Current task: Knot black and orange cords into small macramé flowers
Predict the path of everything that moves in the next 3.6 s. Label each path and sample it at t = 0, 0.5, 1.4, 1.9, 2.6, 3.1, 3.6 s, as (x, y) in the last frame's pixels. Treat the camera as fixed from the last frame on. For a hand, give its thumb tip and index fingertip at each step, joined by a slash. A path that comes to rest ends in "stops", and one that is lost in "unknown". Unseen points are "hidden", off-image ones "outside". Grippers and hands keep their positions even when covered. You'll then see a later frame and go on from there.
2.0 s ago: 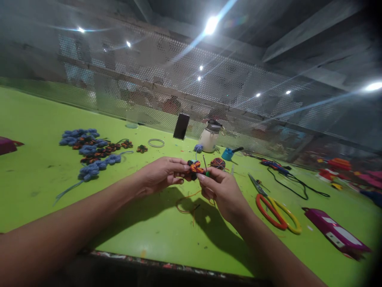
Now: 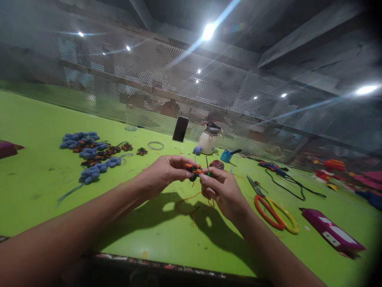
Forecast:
left hand: (195, 176)/(197, 167) (192, 170)/(194, 160) (192, 175)/(197, 166) (192, 177)/(197, 168) (192, 180)/(197, 171) (194, 183)/(201, 171) (195, 168)/(200, 170)
right hand: (202, 175)/(200, 177) (207, 170)/(201, 178) (204, 175)/(210, 192) (204, 177)/(210, 192) (203, 178)/(205, 192) (202, 179)/(205, 193) (203, 175)/(203, 190)

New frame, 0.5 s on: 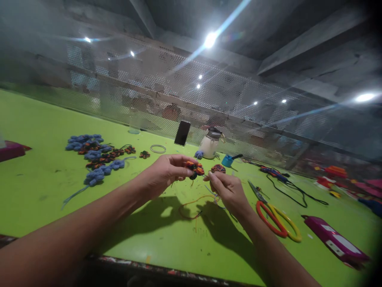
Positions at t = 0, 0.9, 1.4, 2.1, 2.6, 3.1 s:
black and orange cord flower: (195, 170) (197, 176) (197, 176) (197, 179) (198, 179) (202, 178)
left hand: (196, 174)/(198, 164) (197, 179)/(201, 170) (196, 181)/(201, 172) (197, 184)/(201, 175) (198, 188)/(205, 175) (200, 173)/(204, 175)
right hand: (210, 175)/(204, 183) (208, 180)/(213, 196) (208, 181)/(214, 197) (207, 182)/(208, 196) (206, 183)/(209, 197) (207, 180)/(206, 195)

